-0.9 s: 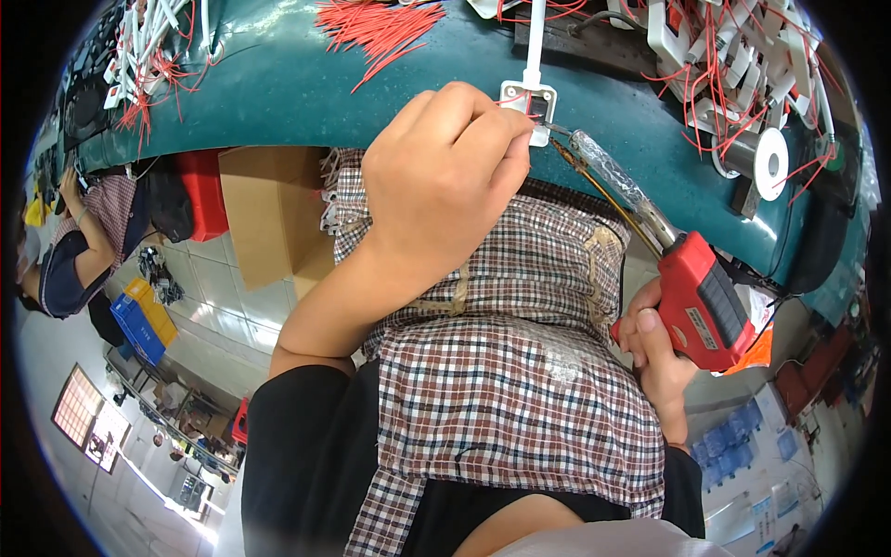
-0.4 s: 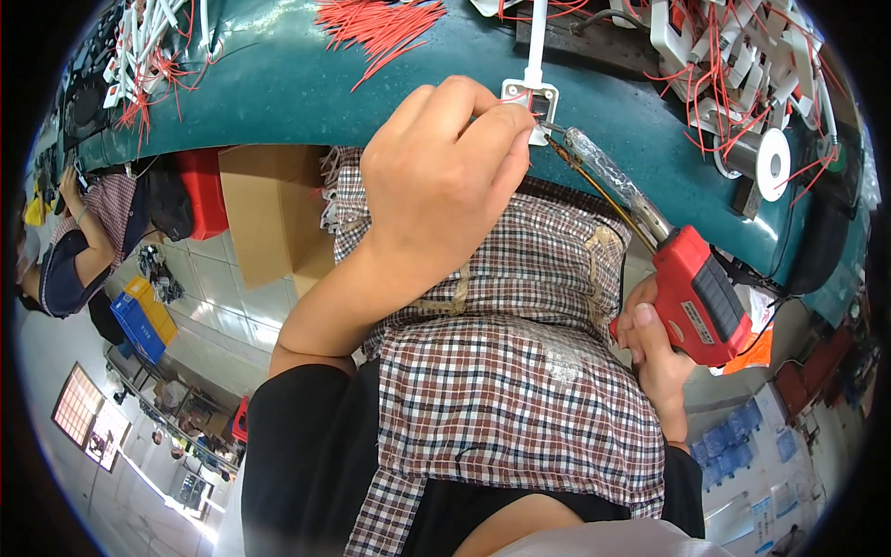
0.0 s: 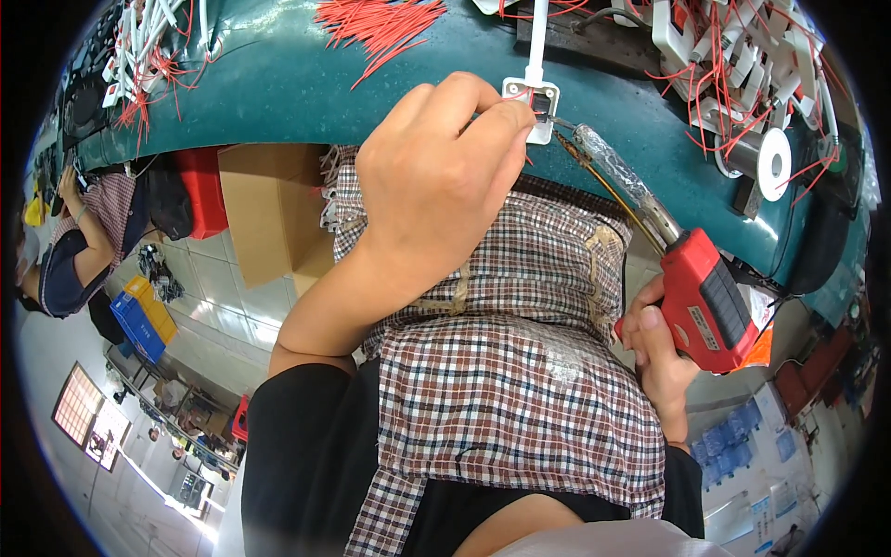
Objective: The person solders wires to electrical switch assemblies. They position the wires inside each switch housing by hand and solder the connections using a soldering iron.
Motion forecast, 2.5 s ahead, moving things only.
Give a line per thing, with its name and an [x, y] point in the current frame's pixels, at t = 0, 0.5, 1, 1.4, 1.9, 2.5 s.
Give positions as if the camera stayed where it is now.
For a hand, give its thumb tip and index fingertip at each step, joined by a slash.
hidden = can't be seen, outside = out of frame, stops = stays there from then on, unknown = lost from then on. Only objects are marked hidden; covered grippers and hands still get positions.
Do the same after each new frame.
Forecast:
red soldering gun: [695, 281] [689, 280] [699, 283] [704, 283] [713, 280] [711, 270]
white switch housing with stem: [533, 89] [533, 89] [533, 89] [533, 89] [532, 87] [380, 15]
right hand: [643, 302]/[640, 298] [639, 300]/[637, 304] [647, 304]/[646, 304] [651, 303]/[650, 293] [659, 300]/[660, 284] [660, 291]/[662, 277]

